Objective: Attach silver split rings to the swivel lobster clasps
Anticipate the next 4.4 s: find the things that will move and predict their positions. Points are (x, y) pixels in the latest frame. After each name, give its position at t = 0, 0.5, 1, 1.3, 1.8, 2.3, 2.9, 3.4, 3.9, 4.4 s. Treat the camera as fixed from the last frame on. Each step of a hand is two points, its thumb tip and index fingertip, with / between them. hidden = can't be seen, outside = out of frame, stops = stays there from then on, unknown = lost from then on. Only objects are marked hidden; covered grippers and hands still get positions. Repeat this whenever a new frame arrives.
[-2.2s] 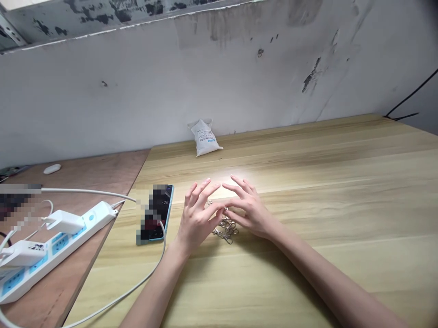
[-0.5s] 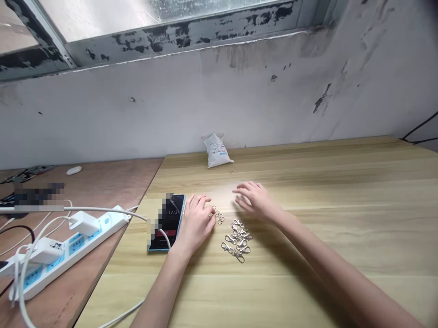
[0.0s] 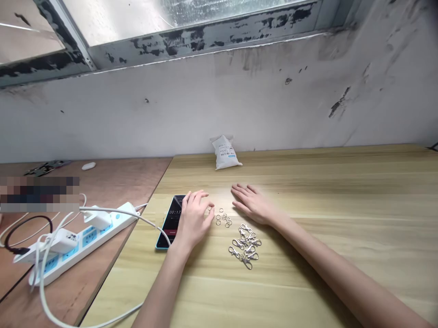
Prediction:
left hand: (211, 208)/(212, 209) (171, 220)/(172, 217) (216, 234)/(217, 220) (229, 223)/(230, 220) (229, 215)/(231, 218) (236, 214)/(235, 218) (235, 210)/(235, 215) (242, 210)/(244, 214) (251, 218)/(252, 221) (249, 216)/(246, 210)
right hand: (233, 203)/(231, 189) (238, 225)/(232, 207) (239, 232)/(230, 213) (241, 231)/(241, 230) (246, 230)/(242, 233) (252, 228)/(249, 230) (253, 217)/(253, 219) (253, 213)/(250, 212) (250, 219)/(247, 219) (251, 217)/(248, 218)

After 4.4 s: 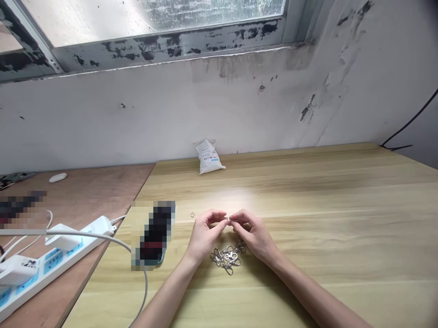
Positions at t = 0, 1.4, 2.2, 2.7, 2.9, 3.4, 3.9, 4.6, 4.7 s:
left hand: (229, 221)/(228, 215) (225, 223)/(222, 227) (225, 225)/(223, 227) stops
right hand: (232, 222)/(229, 223) (234, 224)/(236, 227) (232, 226)/(235, 230) stops

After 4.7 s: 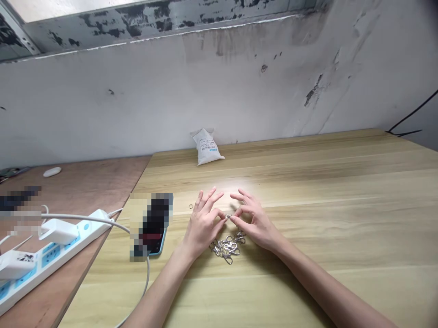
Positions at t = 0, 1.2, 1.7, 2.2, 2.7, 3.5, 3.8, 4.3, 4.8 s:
left hand: (224, 217)/(224, 221) (220, 213)/(220, 216) (223, 216)/(224, 212) (221, 215)/(222, 218) stops

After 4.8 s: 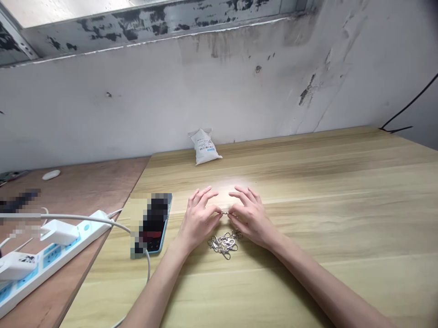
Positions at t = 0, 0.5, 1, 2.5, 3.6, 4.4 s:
silver swivel lobster clasp: (227, 213) (231, 206) (237, 203) stops
small silver split ring: (223, 213) (227, 206) (235, 202) (235, 202) hidden hidden
silver swivel lobster clasp: hidden hidden (236, 221) (235, 221) (226, 219) (227, 216)
small silver split ring: hidden hidden hidden (209, 212) (221, 218) (221, 216)
left hand: (219, 212)/(220, 215) (212, 208)/(213, 210) (203, 213)/(201, 213) (205, 215)/(206, 218) (218, 219)/(218, 222) (217, 217)/(217, 220)
right hand: (231, 214)/(231, 217) (237, 207)/(237, 209) (236, 217)/(245, 220) (239, 220)/(240, 223) (230, 218)/(232, 222) (232, 214)/(231, 213)

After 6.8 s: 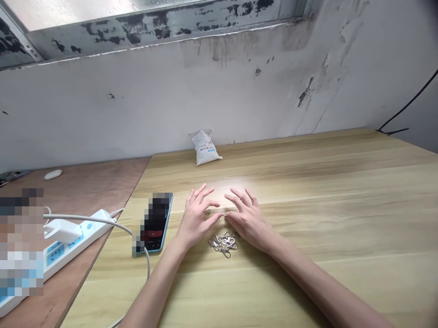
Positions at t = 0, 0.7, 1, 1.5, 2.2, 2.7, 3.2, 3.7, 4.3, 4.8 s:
left hand: (220, 213)/(219, 210) (217, 216)/(217, 215) (217, 216)/(218, 215) (218, 214)/(215, 217) (219, 215)/(222, 221) (222, 213)/(225, 213) (220, 211)/(222, 214) (220, 213)/(220, 217) (221, 213)/(221, 218) (223, 213)/(224, 216)
right hand: (228, 216)/(228, 221) (230, 215)/(229, 218) (230, 215)/(229, 218) (230, 216)/(229, 219) (226, 217)/(223, 219) (229, 212)/(226, 214) (230, 211)/(227, 213) (230, 211)/(228, 213) (231, 211)/(227, 206) (225, 215)/(225, 209)

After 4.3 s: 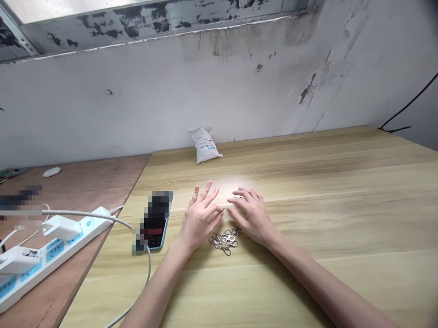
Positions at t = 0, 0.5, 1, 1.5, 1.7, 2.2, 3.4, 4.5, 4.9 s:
right hand: (231, 209)/(227, 203) (225, 212)/(225, 206) (226, 211)/(225, 208) (228, 211)/(225, 212) (227, 212)/(225, 213) (227, 216)/(225, 215) (228, 215)/(229, 217) (228, 213)/(230, 217) (231, 210)/(228, 213)

